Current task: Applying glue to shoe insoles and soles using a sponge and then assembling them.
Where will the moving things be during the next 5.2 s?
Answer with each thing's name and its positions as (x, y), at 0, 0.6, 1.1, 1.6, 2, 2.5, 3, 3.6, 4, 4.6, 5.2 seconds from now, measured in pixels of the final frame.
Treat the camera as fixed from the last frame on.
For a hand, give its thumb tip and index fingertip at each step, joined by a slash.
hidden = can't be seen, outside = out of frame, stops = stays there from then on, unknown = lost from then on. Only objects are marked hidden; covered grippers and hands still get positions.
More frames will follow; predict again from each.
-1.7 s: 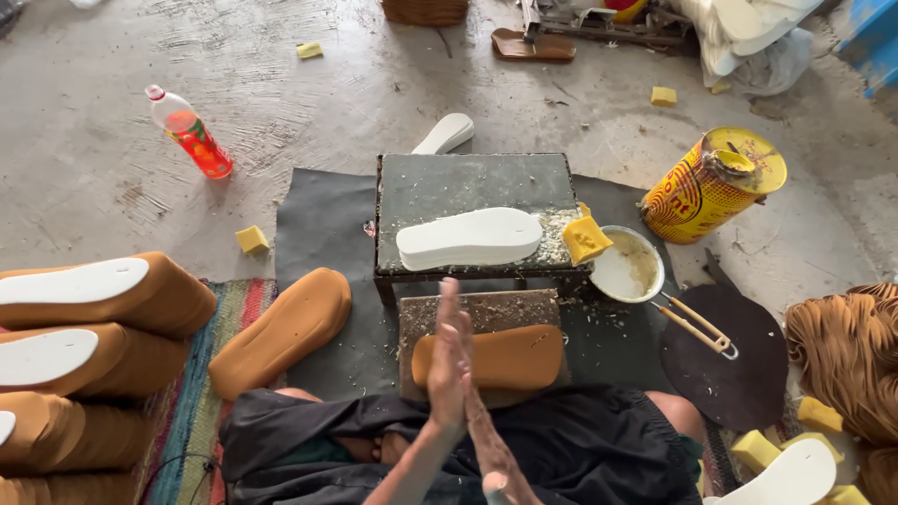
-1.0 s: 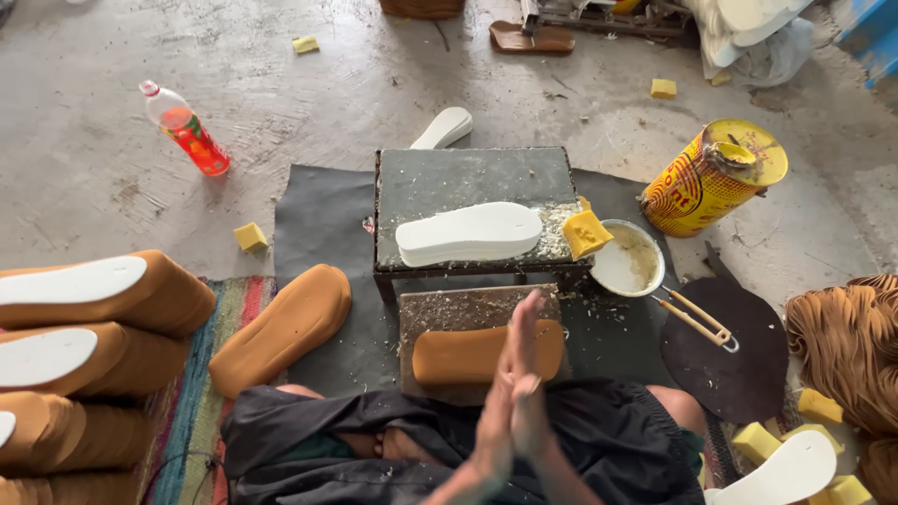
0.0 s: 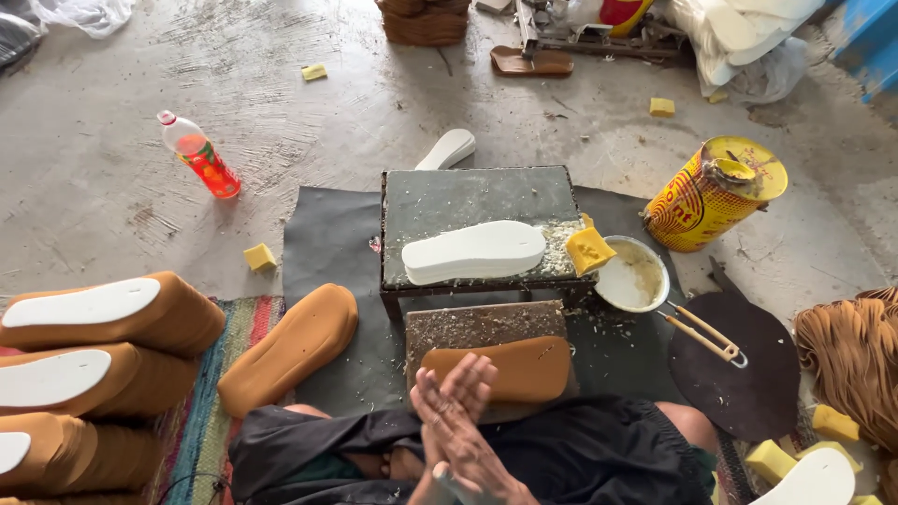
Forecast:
left hand: (420, 385)/(463, 357) (390, 400)/(415, 421) (322, 325)/(352, 328) (413, 269)/(409, 248) (438, 249)/(430, 242) (455, 232)/(448, 227) (441, 229)/(435, 237) (427, 200)/(429, 219) (413, 195)/(421, 201) (333, 336)/(326, 314) (325, 367)/(315, 357)
right hand: (439, 462)/(419, 388) (478, 433)/(478, 419) outside/(448, 498) (555, 421)/(546, 437) (637, 386)/(629, 386) (552, 308)/(562, 301) (458, 253)/(480, 246) (576, 288)/(563, 280) (640, 379)/(628, 381) (615, 379)/(625, 369) (597, 408)/(621, 404)

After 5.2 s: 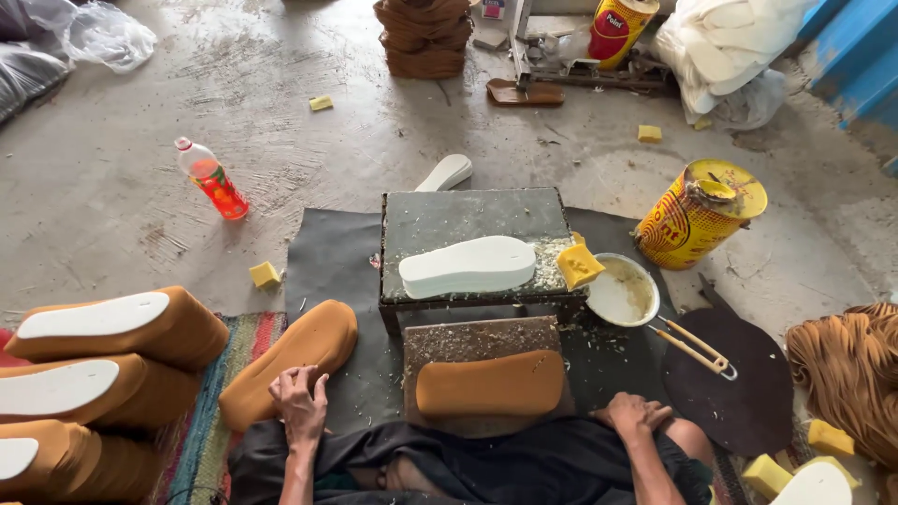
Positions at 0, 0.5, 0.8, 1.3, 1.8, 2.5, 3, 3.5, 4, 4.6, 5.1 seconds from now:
yellow glue sponge: (579, 265) (579, 265) (579, 265) (579, 265) (579, 265) (568, 249) (622, 279) (620, 277) (616, 279) (619, 272) (517, 234)
left hand: (324, 377)/(314, 368) (325, 377)/(315, 367) (317, 374)/(315, 366) (327, 382)/(323, 383) (308, 402)/(304, 381) (415, 281)/(395, 221) (415, 300)/(414, 248) (411, 282)/(423, 276) (404, 289)/(416, 285) stops
right hand: (594, 411)/(618, 406) (610, 387)/(609, 384) (602, 394)/(618, 390) (600, 383)/(607, 389) (598, 386)/(609, 404) (554, 264)/(573, 247) (624, 292)/(621, 276) (624, 284)/(622, 270) (625, 284)/(621, 270) (627, 289)/(628, 264) (519, 254)/(511, 229)

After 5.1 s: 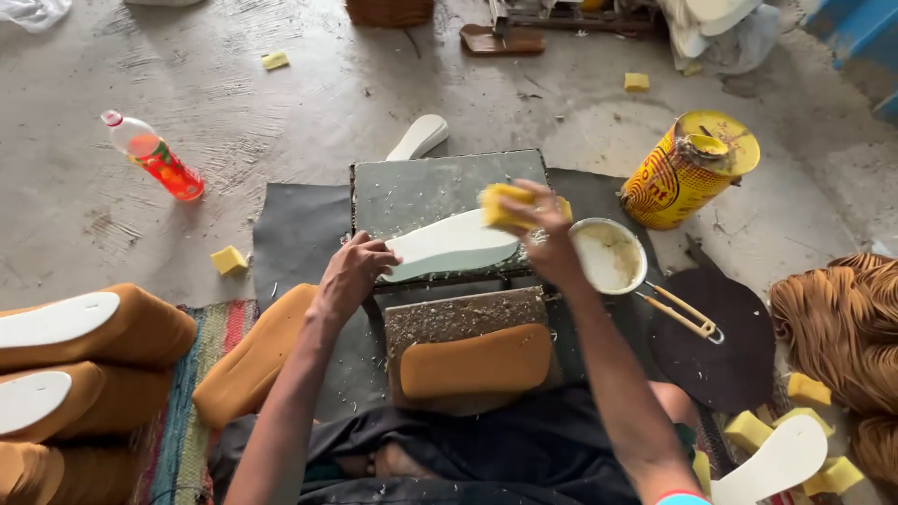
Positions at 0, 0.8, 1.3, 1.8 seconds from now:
yellow glue sponge: (507, 206) (492, 212) (487, 202) hidden
left hand: (384, 264)/(400, 260) (381, 268)/(395, 260) (377, 266)/(399, 257) (483, 230)/(526, 187)
right hand: (508, 228)/(500, 202) (514, 217)/(493, 214) (475, 214)/(478, 205) (398, 286)/(402, 278)

